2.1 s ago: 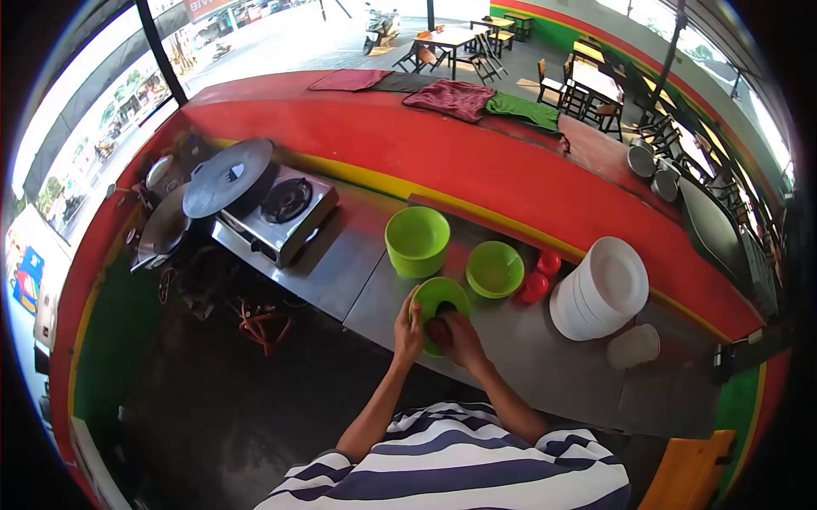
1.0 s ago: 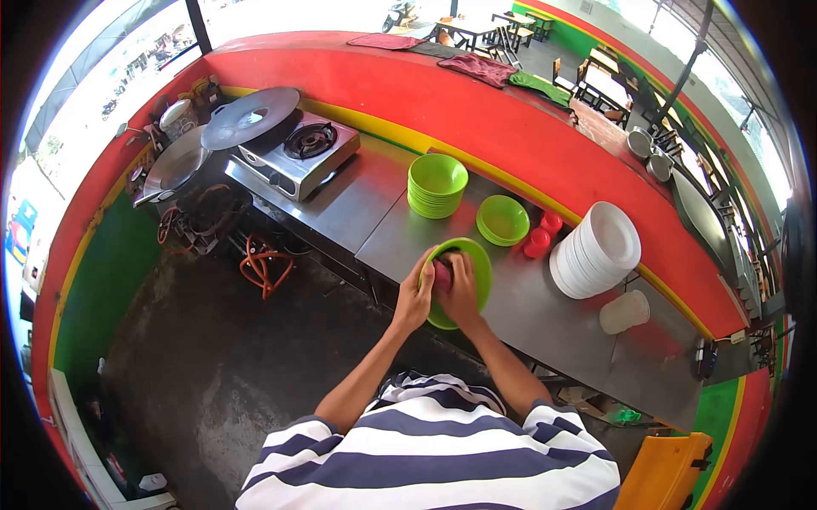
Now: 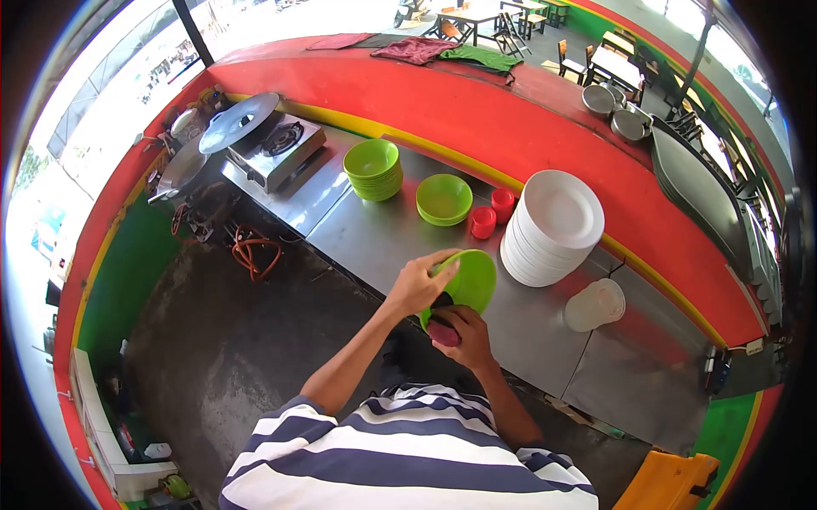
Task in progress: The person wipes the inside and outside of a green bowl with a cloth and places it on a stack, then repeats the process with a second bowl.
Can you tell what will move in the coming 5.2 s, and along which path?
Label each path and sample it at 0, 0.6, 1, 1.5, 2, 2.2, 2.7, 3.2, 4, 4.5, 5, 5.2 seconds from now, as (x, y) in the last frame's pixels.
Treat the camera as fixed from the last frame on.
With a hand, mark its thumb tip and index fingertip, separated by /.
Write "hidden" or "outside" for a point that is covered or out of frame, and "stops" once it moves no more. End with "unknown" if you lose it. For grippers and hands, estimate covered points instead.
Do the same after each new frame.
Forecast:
green plastic bowl: (461, 288) (438, 293) (441, 298) (435, 309) (459, 314) (468, 324) (493, 355) (468, 305) (509, 348) (462, 374) (438, 309) (420, 297)
pink and black cloth: (442, 326) (435, 327) (432, 325) (420, 321) (470, 313) (493, 331) (511, 331) (517, 347) (559, 354) (479, 350) (485, 319) (456, 311)
left hand: (456, 269)/(458, 252) (425, 290)/(434, 255) (424, 300)/(423, 272) (424, 294)/(429, 274) (441, 296)/(446, 286) (453, 303)/(460, 293) (483, 339)/(492, 320) (440, 285)/(448, 280) (469, 321)/(483, 336) (472, 342)/(468, 347) (394, 306)/(409, 324) (390, 294)/(398, 309)
right hand: (435, 342)/(439, 313) (429, 342)/(428, 316) (409, 339)/(419, 309) (414, 335)/(422, 316) (462, 323)/(473, 305) (483, 336)/(496, 317) (502, 335)/(518, 306) (535, 331)/(526, 324) (570, 347)/(561, 342) (471, 346)/(481, 327) (487, 313)/(481, 304) (462, 303)/(448, 295)

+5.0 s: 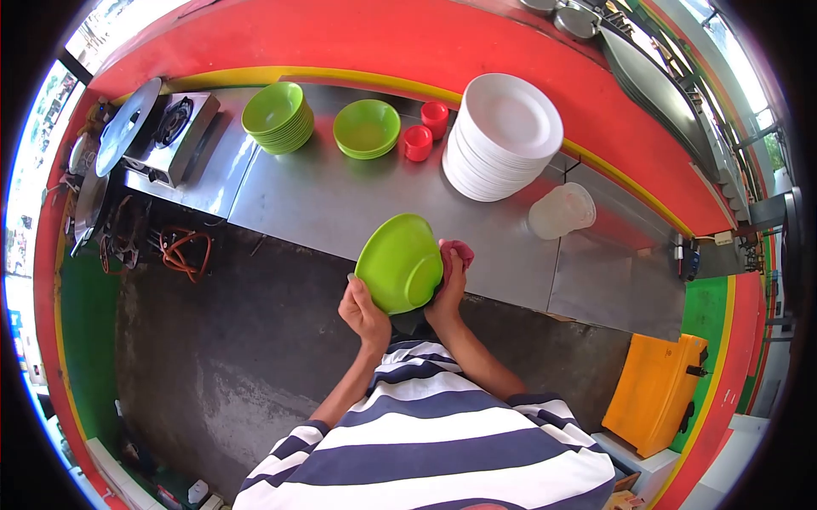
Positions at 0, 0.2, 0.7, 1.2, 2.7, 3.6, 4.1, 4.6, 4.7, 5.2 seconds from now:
green plastic bowl: (400, 264) (376, 256) (290, 253) (270, 197) (354, 340) (255, 342) (212, 208) (235, 143) (238, 137) (265, 108)
pink and black cloth: (454, 258) (418, 256) (304, 209) (322, 188) (418, 357) (296, 382) (231, 231) (240, 183) (244, 172) (276, 136)
left hand: (349, 281)/(373, 294) (339, 267)/(353, 279) (274, 222)/(289, 238) (216, 185)/(236, 194) (302, 315)/(326, 294) (211, 338)/(224, 327) (176, 210)/(184, 203) (199, 146)/(209, 139) (204, 137)/(214, 130) (231, 109)/(235, 101)
right hand: (456, 251)/(444, 242) (422, 245)/(404, 239) (291, 211)/(296, 191) (314, 177)/(328, 161) (401, 358)/(424, 325) (283, 367)/(294, 350) (223, 215)/(233, 209) (229, 169)/(258, 154) (233, 155)/(265, 140) (265, 120)/(294, 110)

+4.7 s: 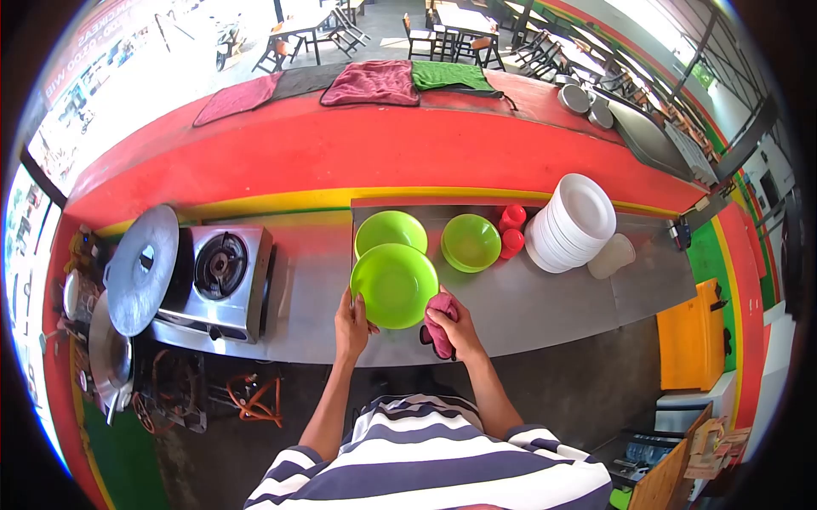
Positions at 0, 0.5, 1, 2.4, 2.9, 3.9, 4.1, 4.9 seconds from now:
green plastic bowl: (393, 286) (395, 246) (391, 239) stops
green plastic bowl: (471, 241) (471, 241) (471, 241) (504, 242) (507, 279) (534, 412) (583, 403) (607, 383)
pink and black cloth: (439, 323) (437, 277) (449, 269) (505, 271) (490, 278) (509, 441) (559, 419) (605, 373)
left hand: (360, 295)/(357, 282) (368, 255)/(356, 243) (369, 265)/(357, 263) (489, 235)/(483, 221) (490, 269)/(486, 253) (521, 409)/(522, 391) (584, 397)/(581, 381) (602, 358)/(597, 355)
right hand: (428, 310)/(437, 285) (427, 264)/(433, 246) (438, 258)/(438, 248) (514, 260)/(517, 258) (493, 293)/(498, 271) (494, 459)/(505, 422) (541, 439)/(565, 408) (594, 380)/(614, 363)

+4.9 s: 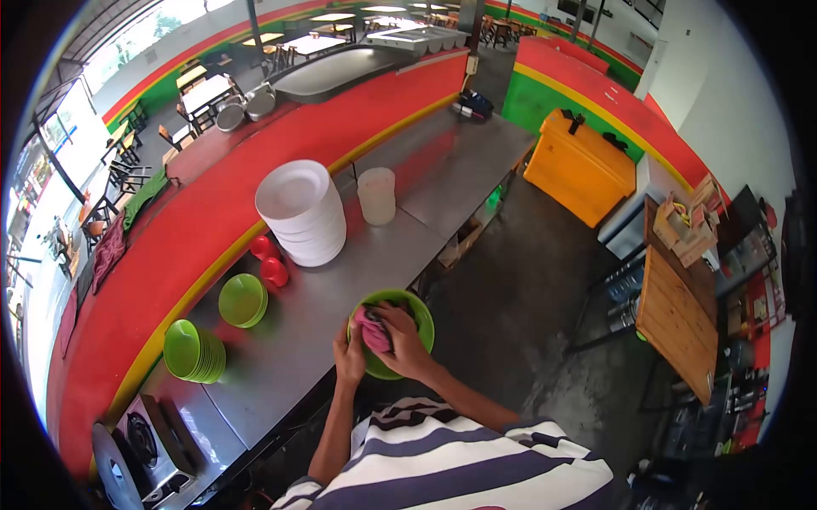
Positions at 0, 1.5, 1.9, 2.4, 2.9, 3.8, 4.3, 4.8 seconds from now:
green plastic bowl: (393, 333) (274, 325) (260, 328) (258, 308) (249, 309) (249, 318) (253, 324) (276, 351)
pink and black cloth: (374, 329) (283, 356) (260, 355) (260, 341) (258, 341) (243, 342) (246, 363) (277, 383)
left hand: (352, 319)/(362, 315) (252, 346)/(242, 300) (230, 327)/(238, 298) (232, 312)/(239, 291) (225, 311)/(235, 294) (231, 318)/(240, 305) (231, 321)/(248, 316) (253, 348)/(261, 337)
right hand: (370, 343)/(374, 312) (280, 371)/(272, 348) (262, 375)/(251, 348) (258, 356)/(251, 331) (255, 355)/(247, 331) (239, 365)/(239, 336) (241, 400)/(236, 364) (281, 400)/(270, 378)

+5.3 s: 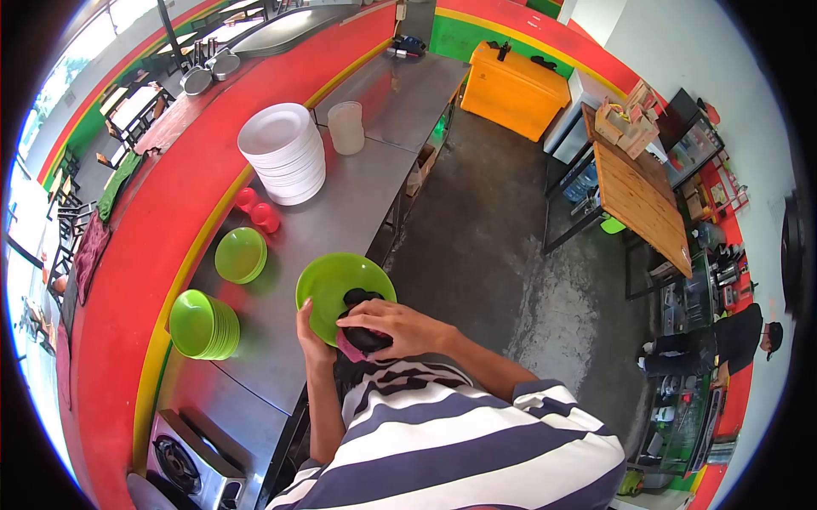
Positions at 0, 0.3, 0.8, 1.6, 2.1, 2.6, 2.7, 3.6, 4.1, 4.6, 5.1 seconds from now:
green plastic bowl: (345, 300) (362, 367) (384, 439) outside outside outside outside outside outside outside outside
pink and black cloth: (361, 334) (378, 396) (397, 473) outside outside outside outside outside outside outside outside
left hand: (304, 304)/(321, 293) (326, 368)/(337, 357) (341, 432)/(354, 419) outside/(335, 507) outside outside outside outside outside outside outside
right hand: (370, 359)/(343, 324) (387, 407)/(365, 391) (408, 490)/(386, 466) outside outside outside outside outside outside outside outside

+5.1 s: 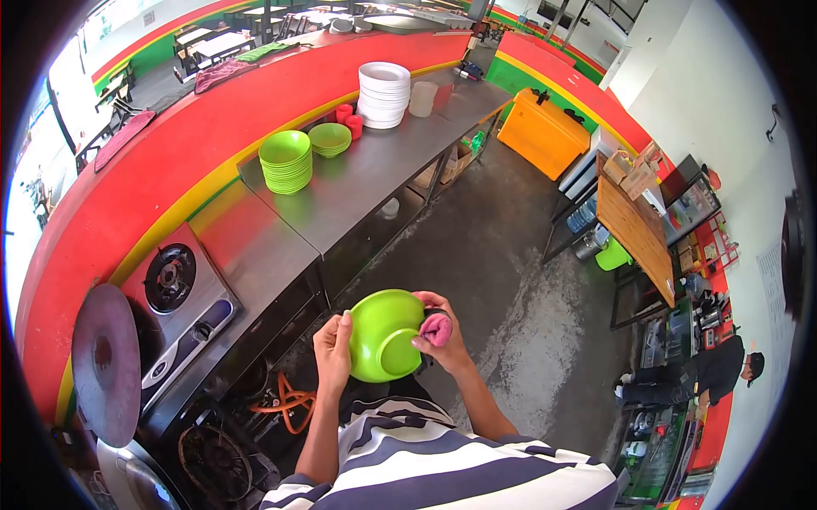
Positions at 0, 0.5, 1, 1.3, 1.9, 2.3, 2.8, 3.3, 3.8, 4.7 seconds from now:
green plastic bowl: (386, 335) (391, 369) (374, 307) (365, 299) (383, 316) (414, 337) (422, 301) (428, 256) (394, 188) (302, 133)
pink and black cloth: (435, 329) (397, 328) (428, 310) (406, 323) (398, 301) (447, 305) (464, 294) (456, 229) (432, 196) (334, 126)
left hand: (343, 316)/(354, 337) (396, 325)/(401, 338) (326, 300)/(351, 306) (330, 298)/(353, 302) (380, 312)/(379, 324) (402, 330)/(391, 346) (394, 296)/(390, 300) (401, 257)/(412, 254) (369, 181)/(366, 185) (282, 143)/(274, 143)
right hand: (409, 342)/(421, 295) (383, 371)/(384, 319) (404, 323)/(409, 306) (367, 367)/(401, 313) (384, 325)/(392, 287) (442, 297)/(420, 306) (461, 285)/(444, 284) (460, 227)/(448, 227) (421, 197)/(421, 197) (326, 129)/(325, 128)

